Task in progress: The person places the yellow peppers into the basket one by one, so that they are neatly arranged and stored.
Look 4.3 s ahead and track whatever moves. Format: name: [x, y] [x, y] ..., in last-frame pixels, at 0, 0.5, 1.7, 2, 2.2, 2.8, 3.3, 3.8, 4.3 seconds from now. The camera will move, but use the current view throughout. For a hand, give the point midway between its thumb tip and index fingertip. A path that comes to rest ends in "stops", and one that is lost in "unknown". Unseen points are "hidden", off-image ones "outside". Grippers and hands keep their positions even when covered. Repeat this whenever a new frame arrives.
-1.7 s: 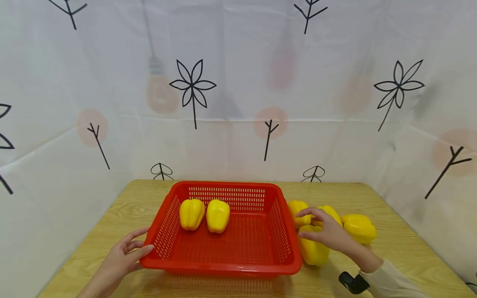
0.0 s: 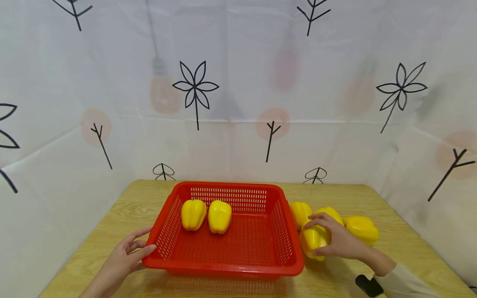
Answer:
yellow bell pepper: [315, 241] [318, 236] [311, 217] [308, 214] [305, 210] [294, 206] [286, 204] [275, 202] [262, 200]
right hand: [315, 243] [317, 237] [310, 219] [307, 215] [305, 212] [293, 210] [285, 208] [274, 205] [262, 202]

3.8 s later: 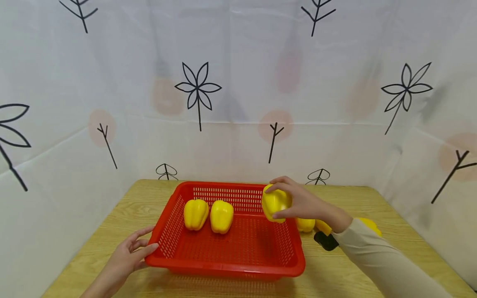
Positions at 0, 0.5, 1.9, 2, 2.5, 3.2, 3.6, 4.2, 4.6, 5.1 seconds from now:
yellow bell pepper: [277, 204] [263, 201] [242, 206] [242, 208] [241, 215] stops
right hand: [275, 206] [264, 203] [241, 208] [241, 209] [241, 218] [243, 217] [242, 210] [243, 201] [244, 200] [250, 198]

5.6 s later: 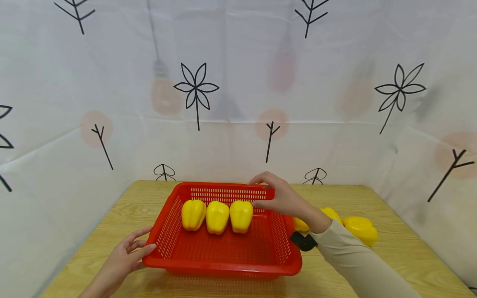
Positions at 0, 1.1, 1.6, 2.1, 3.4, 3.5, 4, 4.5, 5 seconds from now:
right hand: [256, 196] [286, 198] [297, 203] [309, 211] [336, 226] [337, 226] [346, 228] [354, 229] [356, 231]

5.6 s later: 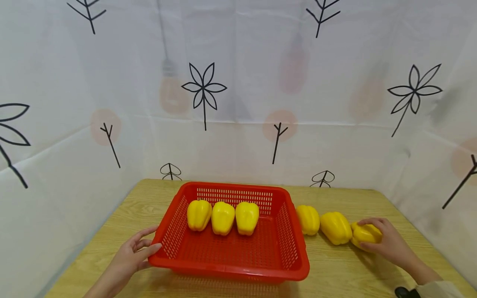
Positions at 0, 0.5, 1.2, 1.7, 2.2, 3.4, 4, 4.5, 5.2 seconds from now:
yellow bell pepper: [367, 236] [368, 237] [369, 238] [369, 226] [369, 213] [342, 196] [320, 191] [304, 189] [283, 190]
right hand: [366, 237] [367, 239] [371, 237] [371, 227] [371, 212] [343, 196] [322, 192] [306, 190] [285, 191]

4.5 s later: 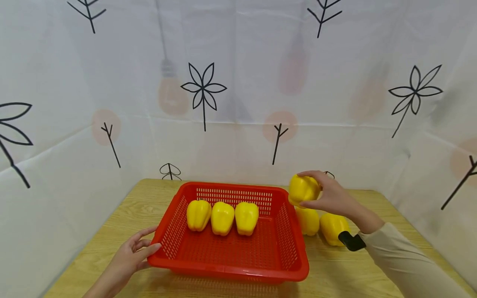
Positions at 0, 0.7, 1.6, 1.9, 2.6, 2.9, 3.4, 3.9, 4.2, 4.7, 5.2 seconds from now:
yellow bell pepper: [304, 190] [283, 191] [251, 199] [241, 204] [215, 217] [206, 226] [198, 243] [189, 243] stops
right hand: [306, 191] [285, 192] [253, 200] [242, 205] [215, 217] [206, 226] [199, 242] [196, 241] [199, 230] [206, 217] [230, 203]

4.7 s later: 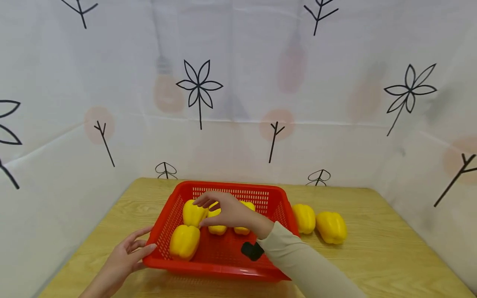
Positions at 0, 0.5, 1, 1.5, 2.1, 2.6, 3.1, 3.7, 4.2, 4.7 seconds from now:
right hand: [203, 216] [227, 203] [250, 202] [279, 204] [301, 212] [313, 221] [325, 226] [332, 228] [332, 229] [334, 223]

